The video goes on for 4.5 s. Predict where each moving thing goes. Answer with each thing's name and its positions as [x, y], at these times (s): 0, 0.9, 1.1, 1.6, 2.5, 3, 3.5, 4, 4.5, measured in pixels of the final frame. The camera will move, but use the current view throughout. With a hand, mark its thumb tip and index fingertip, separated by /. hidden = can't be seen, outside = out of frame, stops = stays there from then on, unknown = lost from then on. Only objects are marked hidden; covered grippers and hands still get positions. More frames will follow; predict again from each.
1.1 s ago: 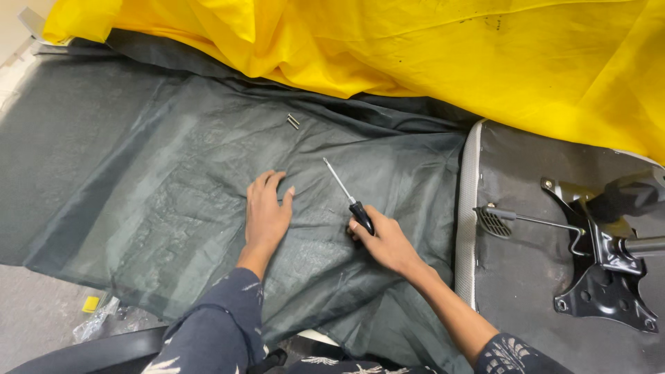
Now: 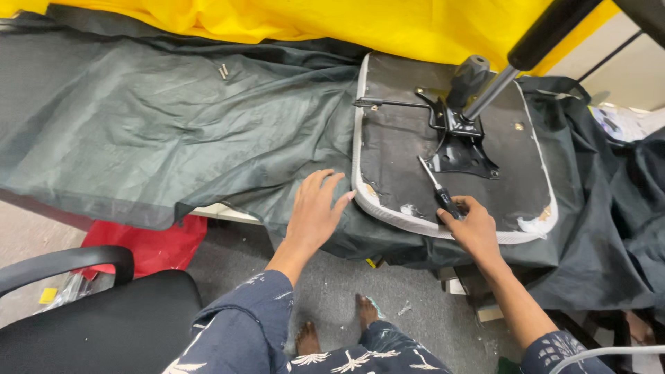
black-handled screwdriver: [439, 190] [508, 177] [513, 174] [549, 186] [561, 194] [584, 190] [611, 207] stops
office chair seat with gas lift and base: [455, 140] [455, 140] [455, 140] [455, 140] [455, 140] [455, 140] [455, 140] [435, 145] [432, 147]
left hand: [352, 197]/[341, 174] [429, 199]/[397, 176] [439, 200]/[401, 176] [443, 201]/[396, 173] [451, 205]/[404, 170] [452, 194]/[414, 179] [496, 140]/[453, 132] [484, 96]/[456, 96] [477, 70]/[463, 95]
right hand: [442, 212]/[456, 201] [505, 185]/[508, 170] [514, 184]/[516, 170] [538, 191]/[540, 177] [543, 200]/[550, 204] [557, 199]/[567, 186] [546, 156]/[537, 146] [508, 162]/[511, 159] [501, 148]/[495, 161]

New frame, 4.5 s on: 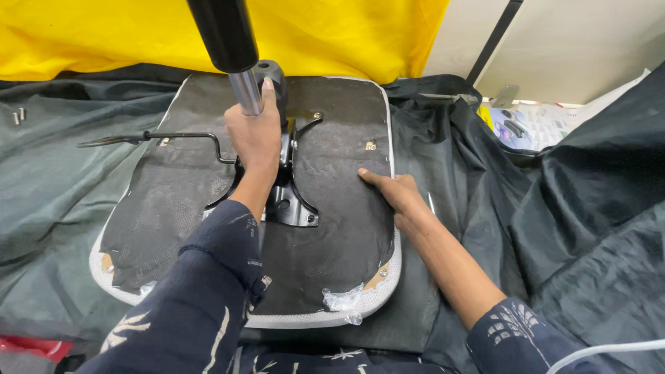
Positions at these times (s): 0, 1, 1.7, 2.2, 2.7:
office chair seat with gas lift and base: [265, 182] [281, 210] [249, 198] [244, 189] [272, 194]
left hand: [272, 84]/[274, 117] [292, 116]/[285, 139] [285, 110]/[270, 124] [276, 113]/[259, 123] [291, 102]/[282, 116]
right hand: [364, 176]/[371, 190] [432, 220]/[397, 223] [393, 265]/[386, 252] [351, 280]/[347, 264] [373, 273]/[361, 270]

